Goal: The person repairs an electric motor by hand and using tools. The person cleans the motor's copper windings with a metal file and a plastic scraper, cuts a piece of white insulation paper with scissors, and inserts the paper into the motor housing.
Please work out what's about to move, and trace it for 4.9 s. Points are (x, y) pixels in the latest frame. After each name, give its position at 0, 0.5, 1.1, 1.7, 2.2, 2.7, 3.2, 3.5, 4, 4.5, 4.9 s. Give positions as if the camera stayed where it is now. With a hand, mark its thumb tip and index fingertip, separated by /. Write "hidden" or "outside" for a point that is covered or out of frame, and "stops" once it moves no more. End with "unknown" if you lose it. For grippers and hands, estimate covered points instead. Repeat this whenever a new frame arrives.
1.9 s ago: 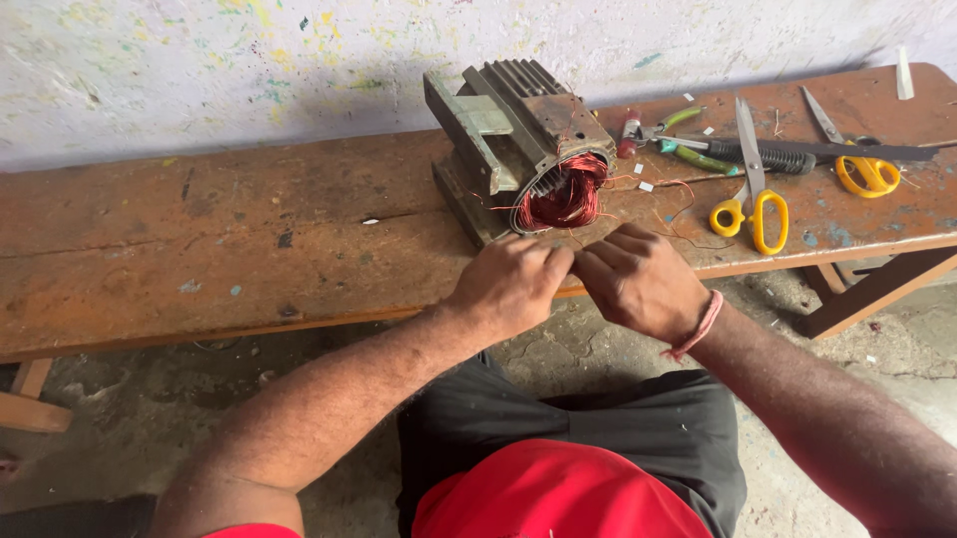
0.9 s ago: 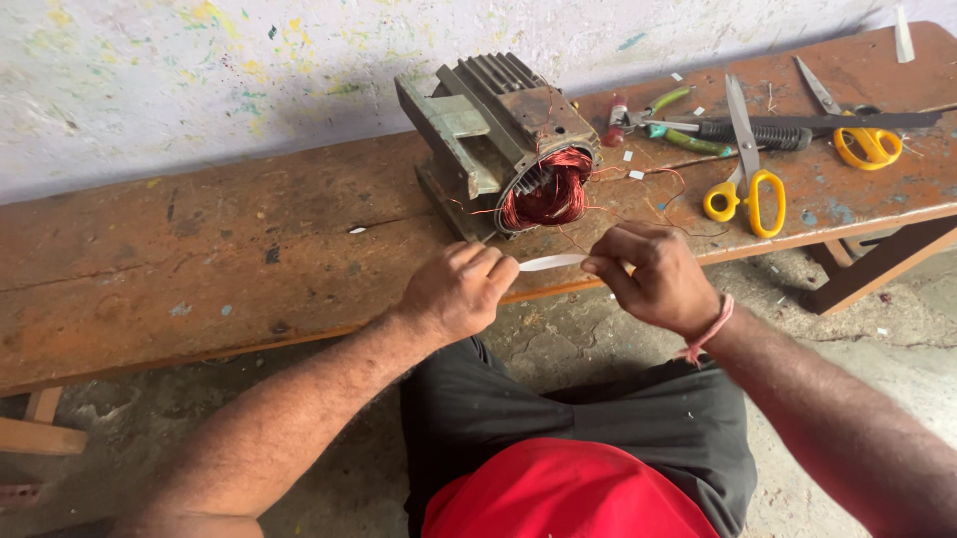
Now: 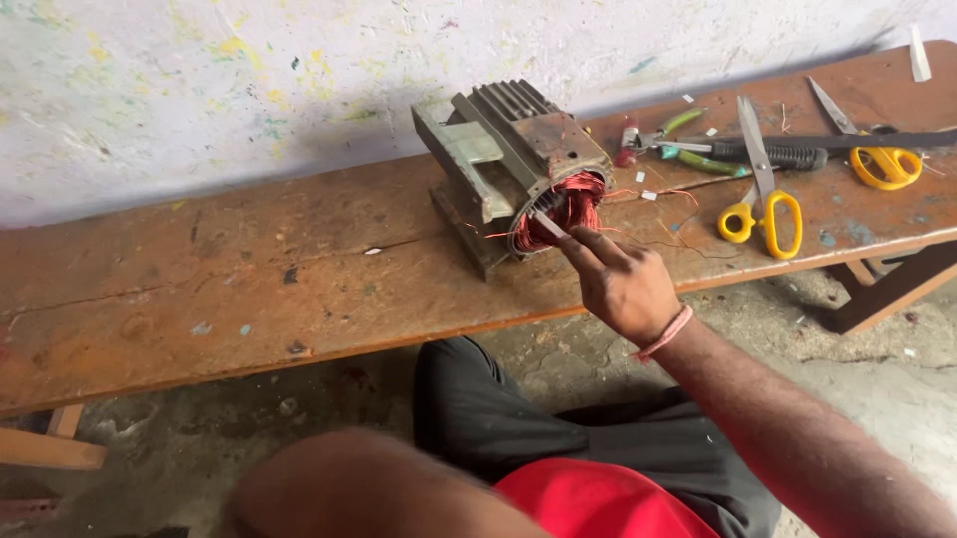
white insulation paper strip: (550, 226) (537, 229) (542, 219) (537, 214) (534, 214) (532, 213) (534, 212) (533, 218) (534, 211) stops
left hand: (574, 471)/(561, 454) (531, 466)/(530, 458) (373, 155)/(374, 155) (459, 135)/(469, 135) (458, 120)/(474, 118) (451, 107)/(475, 110) (460, 114)/(482, 118) (457, 119)/(475, 124) (455, 130)/(470, 135) stops
right hand: (587, 262)/(561, 234) (575, 253)/(546, 237) (578, 248)/(544, 228) (582, 255)/(539, 217) (573, 265)/(538, 215) (568, 259)/(538, 214) (568, 262)/(537, 213) (563, 271)/(540, 221) (530, 235)/(542, 211) (548, 228)/(552, 227) (549, 222)/(555, 222)

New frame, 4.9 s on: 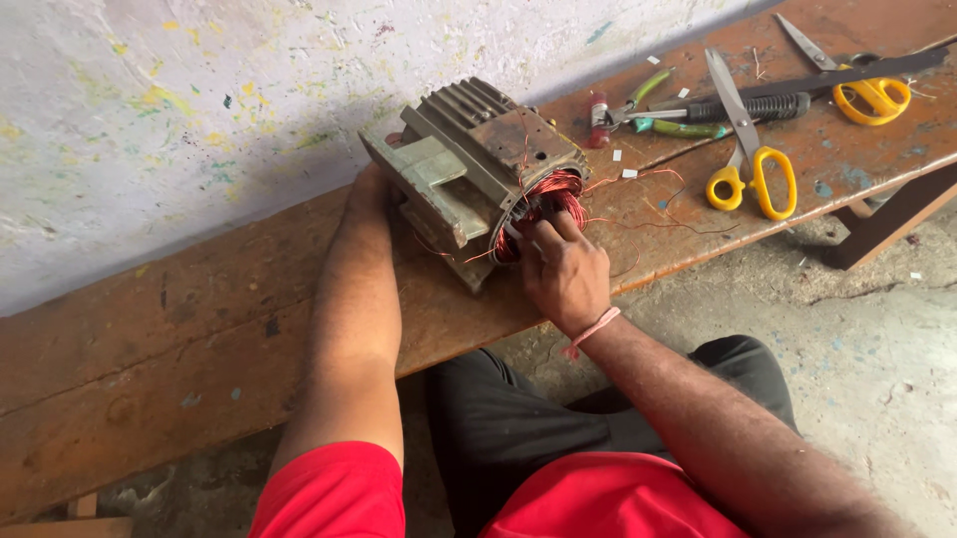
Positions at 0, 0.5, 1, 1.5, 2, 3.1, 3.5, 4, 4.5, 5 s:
white insulation paper strip: (513, 232) (517, 233) (526, 247) (519, 243) (517, 233) hidden hidden (516, 244) stops
left hand: (416, 148)/(432, 150) (419, 132)/(435, 134) (411, 129)/(425, 130) (410, 151)/(424, 150) (412, 130)/(431, 130) (421, 153)/(433, 147) (419, 153)/(431, 149) (420, 152)/(432, 149) (419, 141)/(434, 139) (408, 133)/(424, 132)
right hand: (524, 241)/(531, 240) (518, 239)/(523, 231) (517, 267)/(545, 240) (525, 255)/(532, 245) (518, 238)/(531, 236) (505, 290)/(508, 210) (516, 272)/(514, 228) (530, 265)/(530, 255) (528, 257)/(533, 254) (525, 278)/(535, 226)

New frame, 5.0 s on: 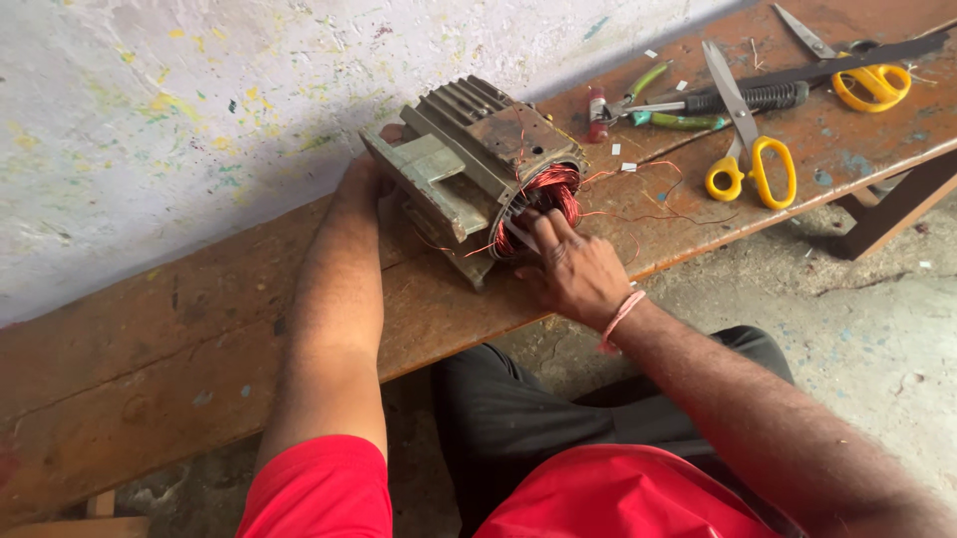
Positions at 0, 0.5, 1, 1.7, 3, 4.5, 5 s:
left hand: (407, 133)/(424, 132) (406, 138)/(421, 141) (423, 149)/(429, 153) (409, 125)/(418, 129) (418, 135)/(432, 136) (423, 137)/(432, 133) (380, 117)/(441, 119)
right hand: (524, 272)/(533, 221) (516, 261)/(546, 236) (523, 254)/(524, 246) (520, 268)/(522, 226) (522, 258)/(521, 245) (505, 290)/(513, 213) (506, 266)/(509, 218)

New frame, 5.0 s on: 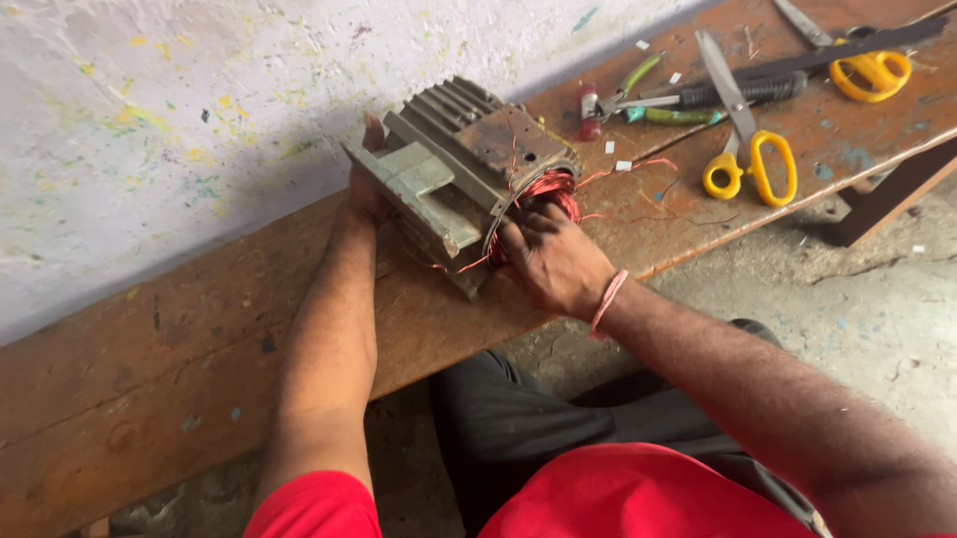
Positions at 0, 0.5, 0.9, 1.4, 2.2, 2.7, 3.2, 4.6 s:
left hand: (365, 123)/(429, 122) (386, 127)/(421, 129) (392, 130)/(421, 128) (417, 151)/(424, 138) (413, 131)/(429, 128) (418, 133)/(431, 130) (418, 117)/(426, 123) (422, 146)/(419, 141)
right hand: (505, 276)/(505, 226) (522, 295)/(503, 234) (529, 259)/(527, 246) (509, 241)/(519, 238) (527, 254)/(527, 241) (523, 243)/(531, 232) (542, 257)/(541, 233) (529, 255)/(533, 237)

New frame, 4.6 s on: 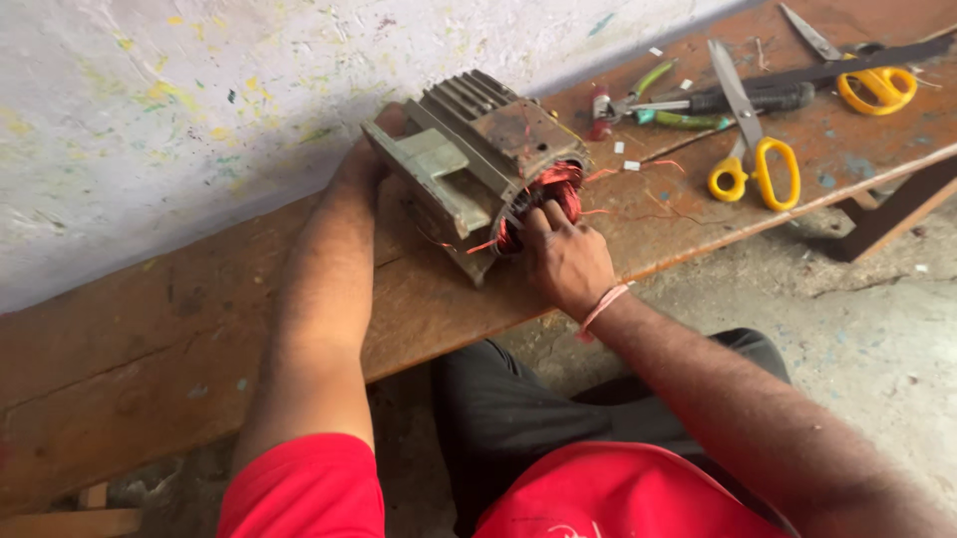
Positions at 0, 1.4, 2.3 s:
left hand: (427, 137)/(424, 132) (519, 265)/(512, 219) (343, 199)/(344, 199)
right hand: (526, 240)/(529, 223) (566, 252)/(538, 235) (506, 274)/(512, 195)

